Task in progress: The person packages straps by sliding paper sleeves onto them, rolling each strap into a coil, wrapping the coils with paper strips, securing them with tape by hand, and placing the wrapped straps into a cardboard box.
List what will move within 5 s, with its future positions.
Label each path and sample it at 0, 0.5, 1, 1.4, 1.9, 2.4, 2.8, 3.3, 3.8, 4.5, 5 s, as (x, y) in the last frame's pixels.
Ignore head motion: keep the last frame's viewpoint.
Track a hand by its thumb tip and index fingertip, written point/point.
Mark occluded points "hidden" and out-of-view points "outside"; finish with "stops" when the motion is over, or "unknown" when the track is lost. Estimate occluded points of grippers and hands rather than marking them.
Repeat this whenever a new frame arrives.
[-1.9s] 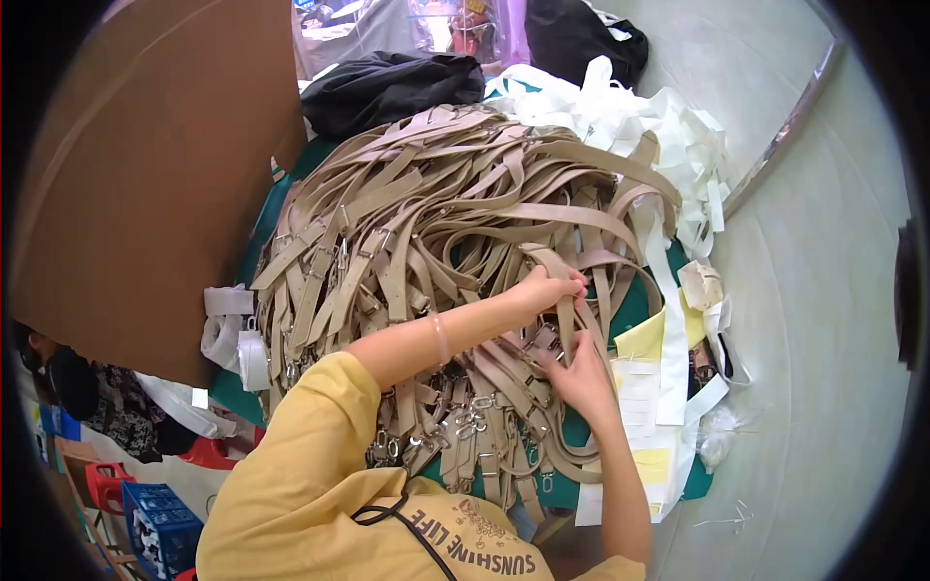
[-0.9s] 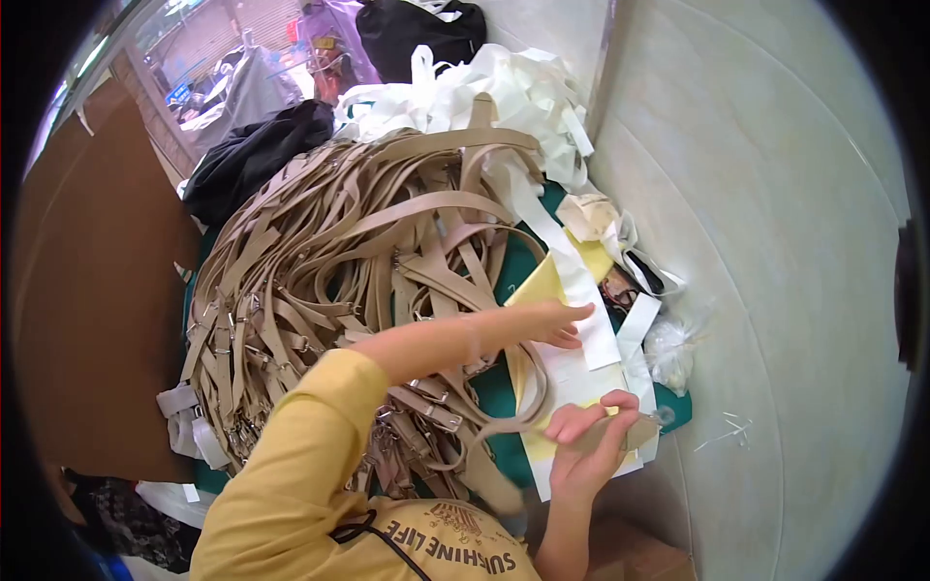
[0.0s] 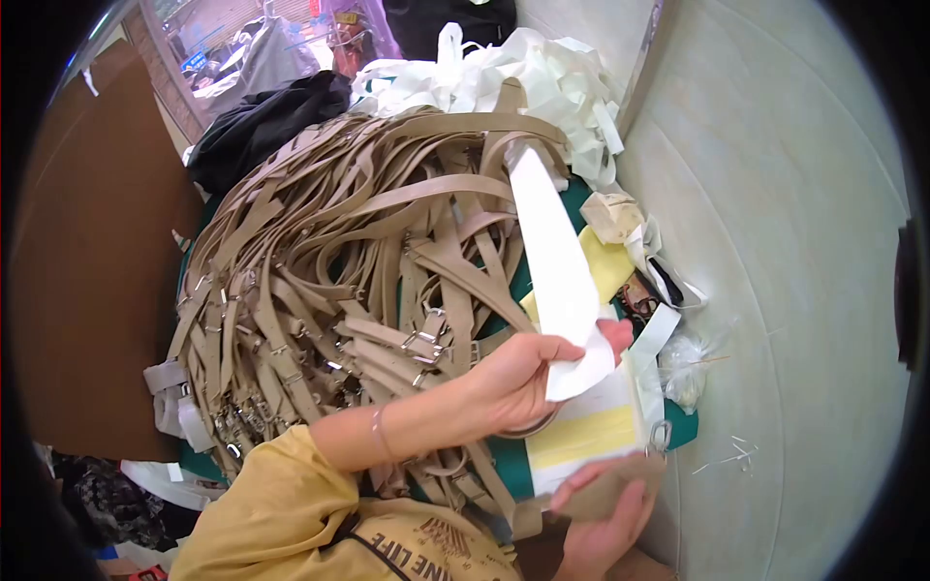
tan strap with metal clasps: (581, 498) (554, 481) (540, 520) (452, 493) (412, 470) (491, 473) (458, 452) (471, 425) (468, 443) (463, 473) (486, 485)
long white paper sleeve: (555, 269) (542, 279) (585, 293) (606, 220) (353, 234) (373, 252) (383, 251) (373, 262) (374, 276) (340, 330) (304, 316)
left hand: (582, 356)/(612, 322) (570, 401)/(595, 396) (544, 217)/(577, 233) (514, 67)/(546, 68) (399, 295)/(450, 327) (440, 354)/(468, 281) (451, 329)/(480, 291) (465, 354)/(475, 315) (429, 377)/(476, 388) (399, 502)/(424, 477) (431, 419)/(452, 412)
right hand: (649, 480)/(611, 450) (572, 422)/(604, 401) (637, 438)/(659, 410) (621, 463)/(632, 407) (442, 354)/(449, 342) (549, 442)/(531, 426) (481, 438)/(486, 419) (474, 415)/(483, 420) (469, 437)/(466, 466) (451, 461)/(454, 481) (510, 516)/(513, 481)

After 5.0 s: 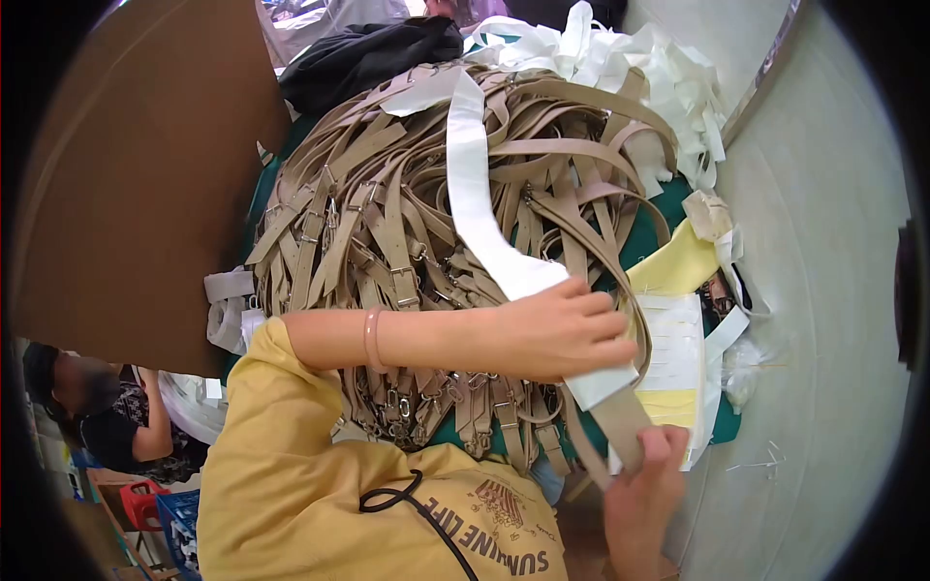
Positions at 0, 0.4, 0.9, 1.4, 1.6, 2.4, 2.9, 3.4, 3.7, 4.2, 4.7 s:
tan strap with metal clasps: (622, 424) (736, 534) (830, 525) (754, 517) (799, 483) (599, 365) (549, 412) (545, 458) (553, 454) (564, 469) (577, 460)
long white paper sleeve: (480, 232) (429, 148) (460, 347) (526, 330) (780, 140) (515, 202) (522, 243) (538, 266) (547, 279) (569, 297) (568, 308)
left hand: (580, 356)/(612, 349) (743, 329)/(785, 274) unknown
right hand: (623, 461)/(649, 421) (848, 447)/(885, 375) unknown

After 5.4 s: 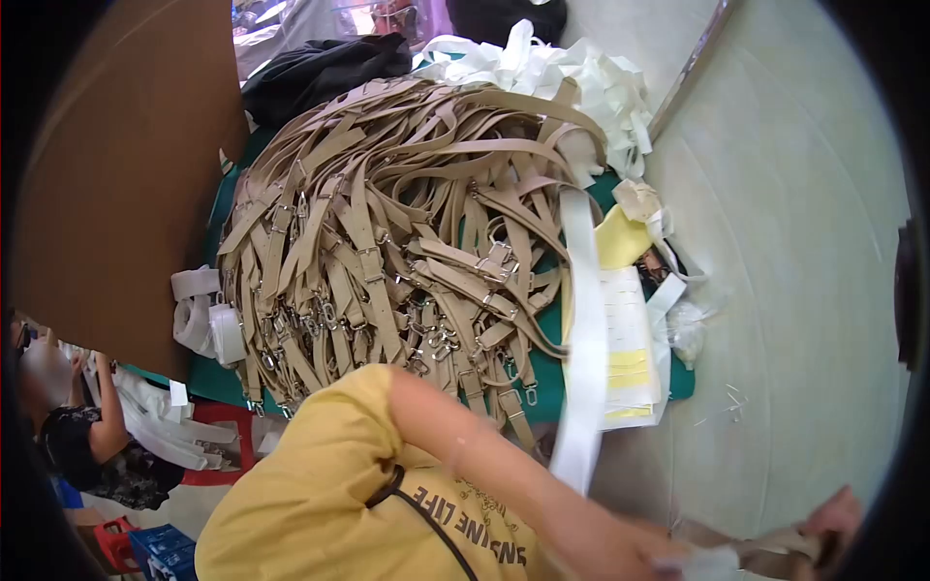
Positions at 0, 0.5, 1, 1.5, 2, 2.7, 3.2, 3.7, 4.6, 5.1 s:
tan strap with metal clasps: (770, 552) (778, 522) (738, 517) (752, 474) (791, 479) (787, 447) (771, 480) (731, 495) (732, 472) (748, 464)
long white paper sleeve: (586, 378) (730, 513) (744, 474) (729, 425) (743, 449) (737, 448) (724, 468) (691, 494) (689, 466) (714, 459)
left hand: (664, 571)/(691, 568) (729, 526)/(758, 498) (727, 481)/(761, 452) (702, 438)/(750, 403) (728, 464)/(759, 434) (733, 449)/(758, 418) (729, 463)/(753, 436) (728, 473)/(746, 454) (682, 455)/(692, 451) (708, 450)/(712, 446)
right hand: (796, 548)/(818, 510) (822, 529)/(828, 519) (771, 498)/(779, 472) (739, 537)/(763, 518) (807, 531)/(827, 487) (810, 469)/(821, 480) (788, 508)/(798, 508) (769, 512)/(771, 513) (761, 481)/(764, 478) (761, 465)/(767, 456)

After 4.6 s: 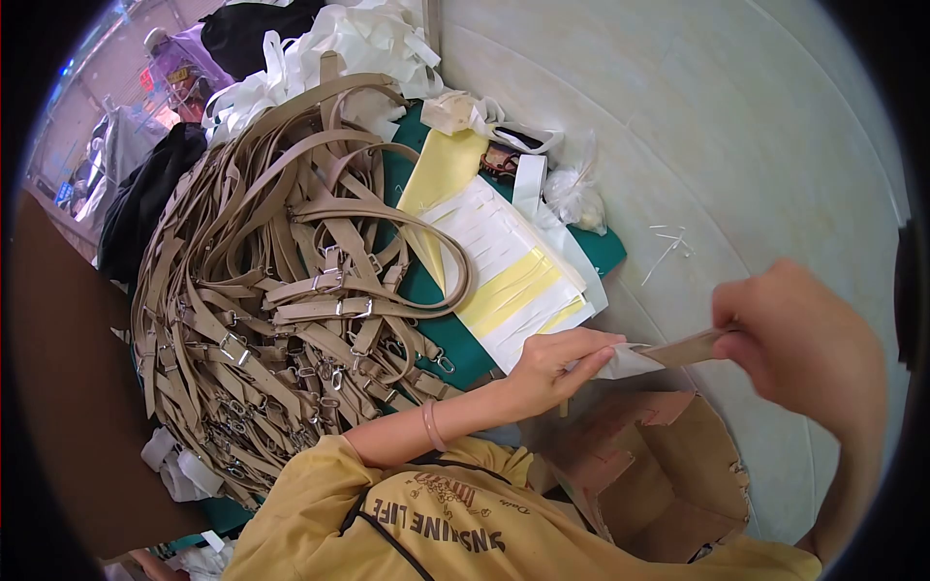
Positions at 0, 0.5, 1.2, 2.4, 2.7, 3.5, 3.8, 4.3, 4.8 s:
tan strap with metal clasps: (683, 350) (696, 335) (698, 272) (524, 317) (538, 264) hidden hidden hidden hidden
long white paper sleeve: (628, 362) (648, 346) (659, 311) (556, 255) (552, 278) (584, 367) (599, 342) (592, 332) (651, 461)
left hand: (610, 355)/(622, 342) (631, 340)/(636, 330) (660, 331)/(652, 308) (570, 278)/(579, 303) (583, 230)/(592, 238) (549, 297)/(573, 282) (546, 353)/(557, 335) (520, 334)/(523, 316) (653, 488)/(622, 500)
right hand: (729, 352)/(730, 348) (715, 332)/(715, 319) (685, 338)/(697, 247) (542, 313)/(546, 286) (523, 327)/(510, 329) (605, 392)/(550, 389) (665, 306)/(609, 309) (804, 373)/(684, 331) (789, 431)/(783, 337)

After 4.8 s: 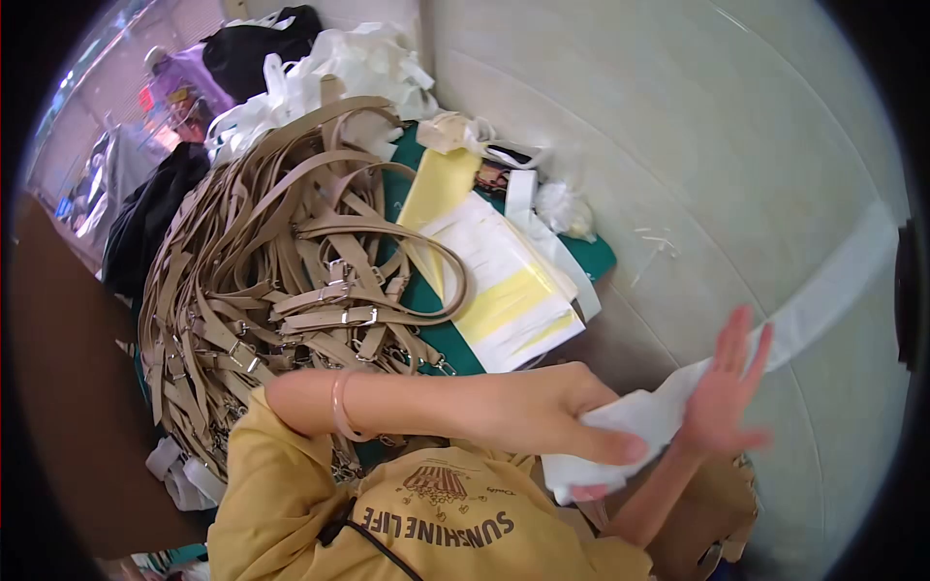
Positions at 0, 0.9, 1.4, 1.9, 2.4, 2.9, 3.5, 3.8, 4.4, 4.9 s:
tan strap with metal clasps: hidden hidden hidden hidden hidden hidden hidden (482, 280) (429, 299) (421, 263)
long white paper sleeve: (639, 424) (628, 350) (637, 343) (673, 328) (630, 327) (610, 338) (543, 306) (491, 312) (447, 311) (446, 279)
left hand: (643, 447)/(616, 467) (633, 344)/(641, 291) (605, 387)/(604, 355) (709, 381)/(710, 343) (611, 362)/(602, 307) (587, 394)/(584, 358) (509, 344)/(532, 334) (472, 363)/(482, 329) (455, 331)/(469, 323) (440, 294)/(463, 295)
right hand: (778, 400)/(763, 314) (623, 427)/(582, 421) (757, 316)/(677, 254) (615, 396)/(611, 383) (649, 391)/(627, 392) (689, 341)/(655, 338) (570, 317)/(567, 284) (502, 316)/(505, 297) (467, 315)/(466, 295) (448, 302)/(459, 272)

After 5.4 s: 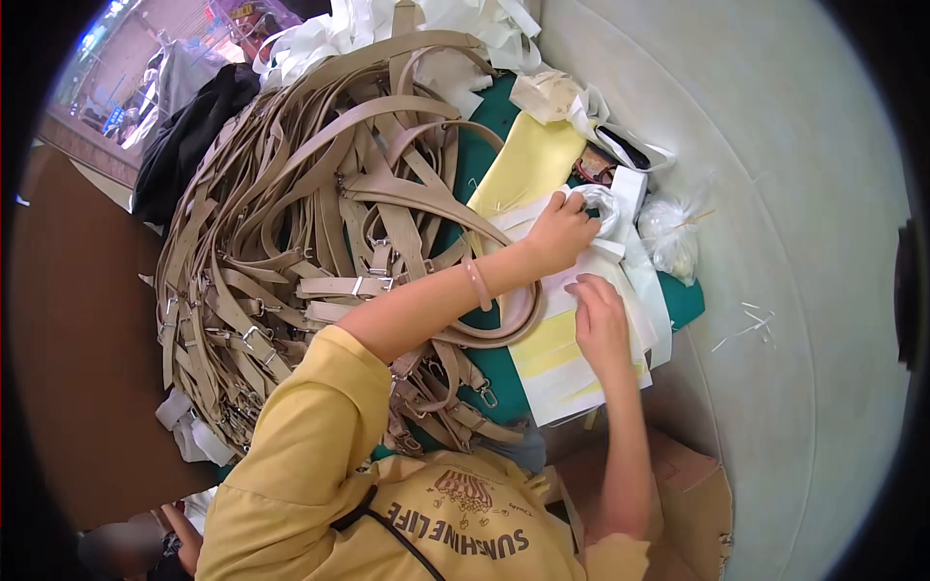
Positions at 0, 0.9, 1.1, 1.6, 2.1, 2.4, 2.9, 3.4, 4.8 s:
long white paper sleeve: (600, 215) (596, 211) (598, 210) (591, 210) (590, 207) (590, 207) (586, 207) (584, 234) (500, 238)
white tape strip: hidden hidden hidden hidden (585, 295) (579, 299) (630, 348) (569, 284) (616, 299)
left hand: (579, 240)/(586, 231) (571, 242)/(582, 233) (572, 242)/(582, 234) (568, 240)/(579, 232) (569, 241)/(578, 231) (568, 242)/(578, 231) (571, 238)/(576, 228) (583, 269)/(583, 268) (486, 300)/(516, 271)
right hand: (588, 305)/(583, 286) (597, 330)/(599, 323) (576, 320)/(584, 304) (600, 307)/(597, 303) (606, 304)/(615, 300) (602, 291)/(600, 292) (655, 365)/(660, 361) (585, 296)/(588, 307) (631, 303)/(715, 285)

